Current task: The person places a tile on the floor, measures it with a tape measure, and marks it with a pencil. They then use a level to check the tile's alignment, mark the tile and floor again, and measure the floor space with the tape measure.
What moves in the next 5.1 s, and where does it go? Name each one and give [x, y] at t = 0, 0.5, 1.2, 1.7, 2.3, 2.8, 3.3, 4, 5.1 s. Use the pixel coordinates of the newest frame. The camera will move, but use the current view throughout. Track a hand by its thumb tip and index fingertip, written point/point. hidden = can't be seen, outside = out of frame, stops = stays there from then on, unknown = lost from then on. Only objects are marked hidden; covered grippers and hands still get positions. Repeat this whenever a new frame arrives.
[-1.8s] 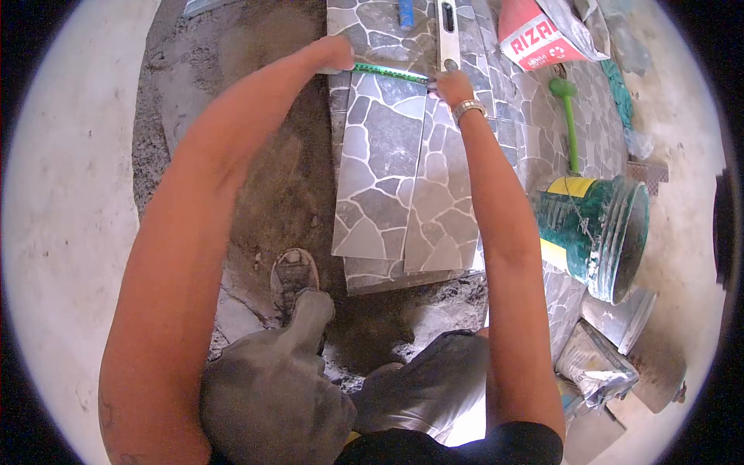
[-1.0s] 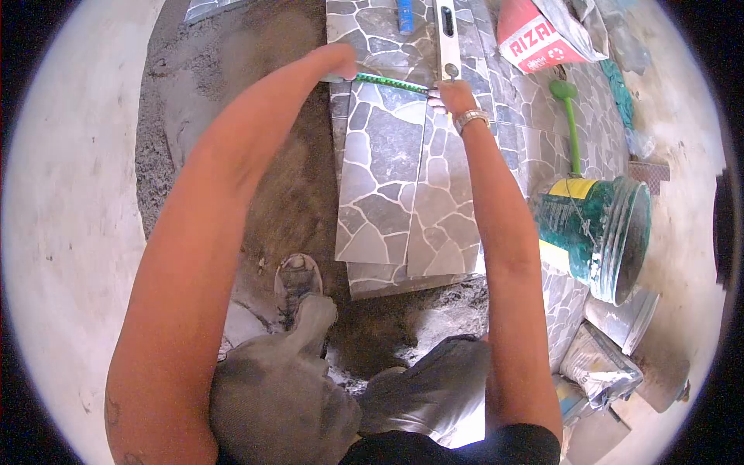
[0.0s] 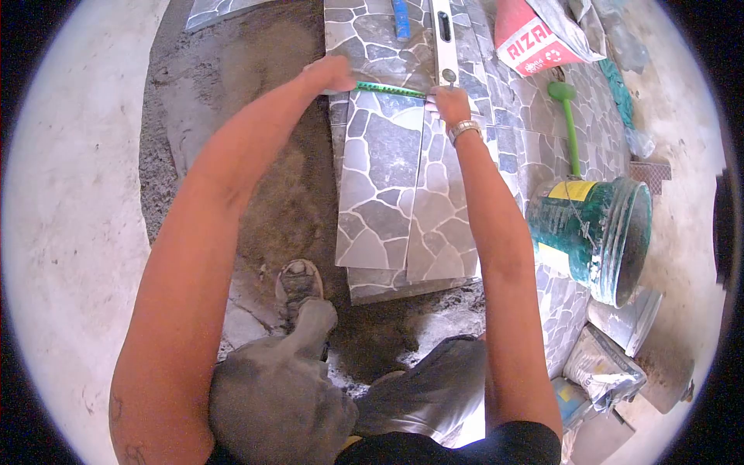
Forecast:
tape measure with green blade: [350, 84] [349, 84] [351, 85] [350, 86] [351, 87] [351, 85] [351, 86] [352, 85] [293, 156]
yellow-orange pencil: hidden hidden hidden [409, 69] [392, 66] [442, 90] [446, 92] [391, 67] [392, 78]
left hand: [346, 81]/[337, 78] [345, 82]/[337, 78] [344, 84]/[340, 78] [345, 85]/[339, 78] [345, 85]/[338, 80] [345, 84]/[337, 80] [345, 86]/[338, 79] [346, 87]/[338, 79] [293, 154]/[288, 149]
right hand: [435, 89]/[432, 96] [433, 89]/[431, 100] [450, 66]/[448, 80] [390, 66]/[387, 71] [379, 62]/[375, 69] [437, 84]/[435, 79] [438, 86]/[436, 82] [377, 69]/[378, 76] [384, 78]/[380, 78]

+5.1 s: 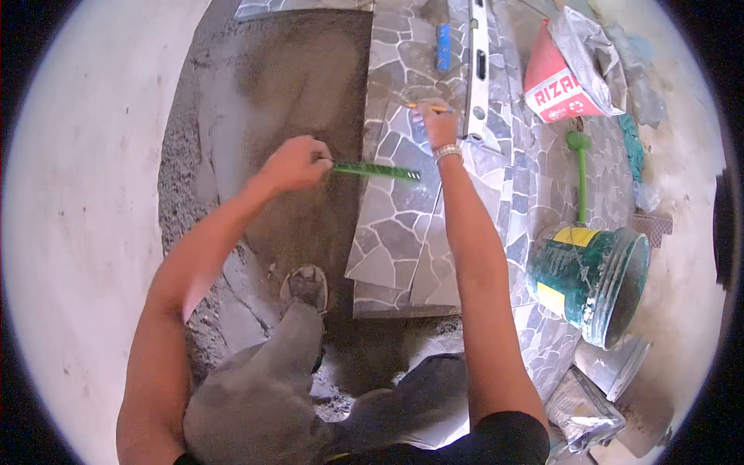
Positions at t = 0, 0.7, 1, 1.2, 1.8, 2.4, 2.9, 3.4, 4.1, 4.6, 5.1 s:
tape measure with green blade: [325, 164] [235, 221] [248, 215] [286, 192] [432, 152] [403, 139] stops
yellow-orange pencil: [428, 107] [426, 109] [417, 113] [299, 192] hidden hidden hidden hidden hidden hidden hidden
left hand: [326, 162]/[322, 157] [241, 193]/[241, 201] [246, 184]/[251, 189] [284, 184]/[287, 183] [206, 133]/[210, 135] [202, 135]/[204, 136] [247, 199]/[253, 216] [319, 287]/[313, 287] [320, 283]/[318, 279] [318, 286]/[312, 290] [315, 284]/[320, 281]
right hand: [420, 106]/[417, 105] [415, 109]/[413, 109] [391, 116]/[386, 111] [288, 204]/[296, 169] [430, 161]/[423, 134] [401, 141]/[403, 134] [404, 140]/[401, 134] [401, 138]/[400, 132] [404, 139]/[407, 138] stops

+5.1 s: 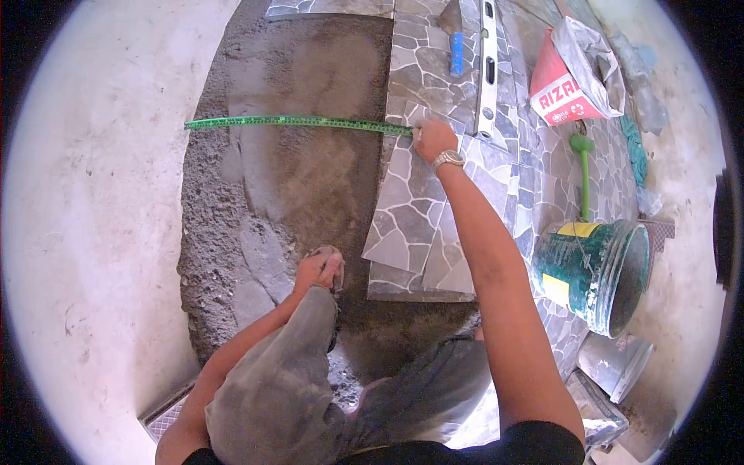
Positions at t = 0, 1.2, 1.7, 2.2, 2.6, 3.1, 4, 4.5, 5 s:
left hand: [334, 262]/[338, 260] [336, 263]/[331, 266] [338, 263]/[341, 262] [335, 261]/[324, 270] [337, 267]/[334, 270] [340, 261]/[338, 263] stops

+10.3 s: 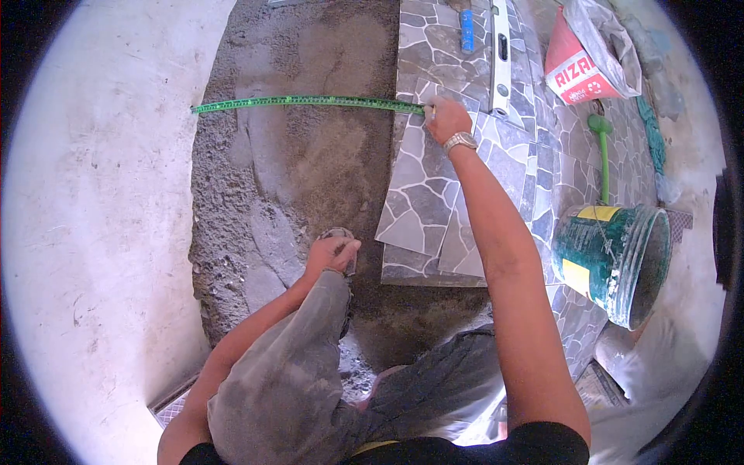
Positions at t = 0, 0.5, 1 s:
tape measure with green blade: [429, 112] [422, 212] [356, 245]
left hand: [354, 245]/[353, 246] [340, 194]/[345, 181] [362, 201]/[372, 214]
right hand: [427, 110]/[431, 107] [416, 205]/[418, 203] [467, 231]/[463, 221]

